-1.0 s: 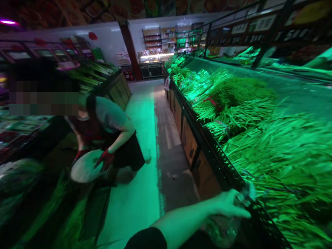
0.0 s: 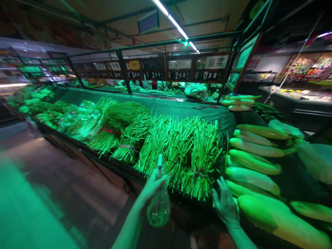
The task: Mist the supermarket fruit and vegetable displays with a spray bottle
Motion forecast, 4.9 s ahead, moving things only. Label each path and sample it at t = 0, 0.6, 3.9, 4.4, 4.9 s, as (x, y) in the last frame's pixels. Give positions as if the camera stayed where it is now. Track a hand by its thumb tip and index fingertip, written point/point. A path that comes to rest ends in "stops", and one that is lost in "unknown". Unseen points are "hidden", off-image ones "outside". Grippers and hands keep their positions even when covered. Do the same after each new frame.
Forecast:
clear plastic spray bottle: (159, 201) (208, 211) outside (107, 228) (107, 189)
left hand: (168, 176)/(164, 174) (233, 204)/(228, 187) outside/(110, 246) unknown

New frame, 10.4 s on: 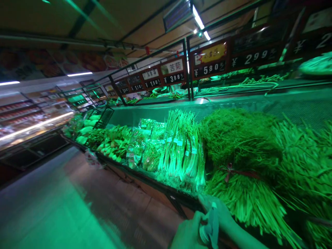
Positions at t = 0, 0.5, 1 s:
clear plastic spray bottle: (210, 237) (198, 210) (187, 187)
right hand: (203, 203)/(201, 204) (211, 205)/(200, 200) (209, 207)/(200, 202)

